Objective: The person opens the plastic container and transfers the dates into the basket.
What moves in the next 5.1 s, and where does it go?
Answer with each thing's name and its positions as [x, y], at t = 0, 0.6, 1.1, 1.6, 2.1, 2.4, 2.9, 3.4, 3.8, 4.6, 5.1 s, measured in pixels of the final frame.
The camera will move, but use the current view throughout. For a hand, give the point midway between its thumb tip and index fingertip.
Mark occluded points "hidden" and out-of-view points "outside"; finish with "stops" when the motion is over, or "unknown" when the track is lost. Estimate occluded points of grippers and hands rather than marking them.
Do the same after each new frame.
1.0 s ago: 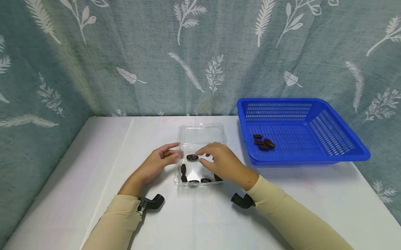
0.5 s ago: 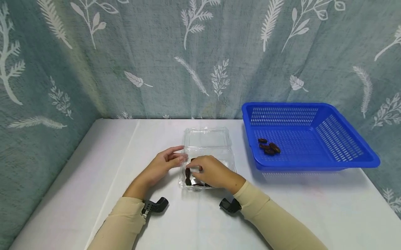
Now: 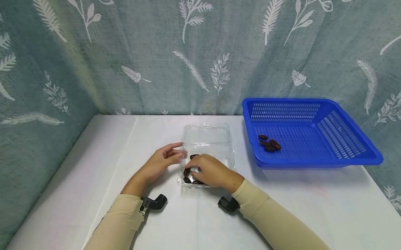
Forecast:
dark brown date: [187, 172] [188, 173] [189, 169] [191, 160] [195, 151] [207, 145] [245, 132] [272, 125] [277, 131] [278, 140] [278, 140]
right hand: [183, 170] [184, 172] [185, 170] [186, 161] [191, 152] [203, 146] [241, 134] [266, 128] [272, 133] [274, 140] [274, 138]

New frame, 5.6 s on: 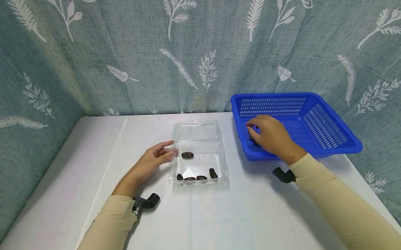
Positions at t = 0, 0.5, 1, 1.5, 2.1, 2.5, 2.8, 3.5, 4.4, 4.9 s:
dark brown date: [180, 177] [180, 177] [180, 177] [180, 177] [180, 177] [182, 177] [182, 179] [184, 177] [183, 171] [203, 149]
right hand: [242, 127] [204, 151] [179, 165] [174, 173] [175, 175] [176, 175] [177, 176] [180, 174] [180, 171] [201, 150]

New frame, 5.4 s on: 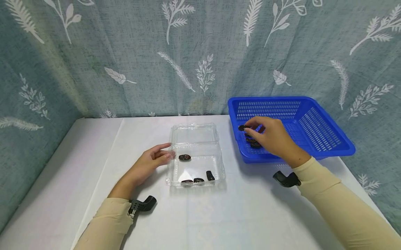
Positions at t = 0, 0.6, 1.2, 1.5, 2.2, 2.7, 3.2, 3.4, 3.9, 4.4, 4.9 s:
dark brown date: [242, 128] [267, 126] [270, 134] [269, 137] [270, 139] stops
dark brown date: [184, 158] [184, 158] [184, 158] [184, 158] [184, 158] [184, 158] [184, 158] [185, 157] [188, 159] [190, 162] [193, 150]
right hand: [239, 130] [263, 128] [267, 134] [267, 136] [235, 125] [193, 149] [181, 157] [180, 158] [180, 159] [182, 162] [186, 152]

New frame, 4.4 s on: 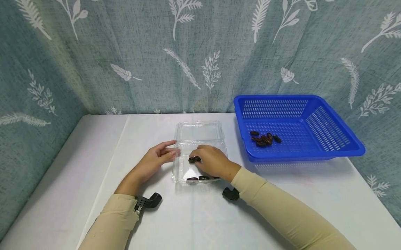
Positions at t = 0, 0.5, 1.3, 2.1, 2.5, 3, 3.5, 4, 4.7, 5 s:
dark brown date: [195, 160] [199, 148] [254, 125] [281, 127] [282, 131] [281, 133] [280, 136] stops
right hand: [187, 160] [191, 150] [246, 126] [271, 127] [273, 133] [274, 133] [268, 121] [229, 133] [188, 171] [187, 177]

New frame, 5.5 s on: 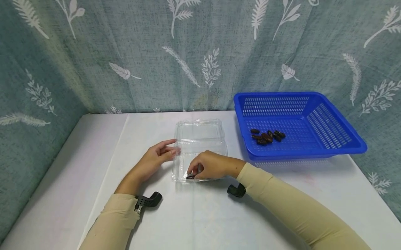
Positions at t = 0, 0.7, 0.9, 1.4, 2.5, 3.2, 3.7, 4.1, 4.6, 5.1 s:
dark brown date: [191, 177] [198, 158] [212, 141] [256, 119] [268, 132] stops
right hand: [187, 177] [195, 156] [210, 141] [253, 119] [264, 129] [234, 134] [201, 162] [196, 172] [197, 176] [198, 176]

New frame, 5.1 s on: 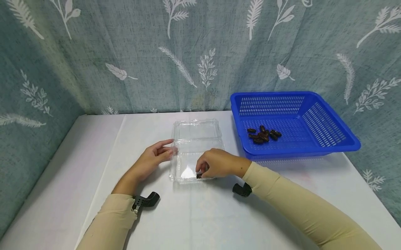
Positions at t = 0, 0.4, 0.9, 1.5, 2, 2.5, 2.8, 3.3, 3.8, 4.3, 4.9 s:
dark brown date: [200, 176] [200, 174] [206, 154] [251, 126] [270, 131] [270, 133] [270, 135] [270, 138] stops
right hand: [195, 176] [194, 172] [200, 153] [244, 126] [264, 130] [265, 133] [266, 130] [238, 134] [206, 154] [207, 166] [207, 172]

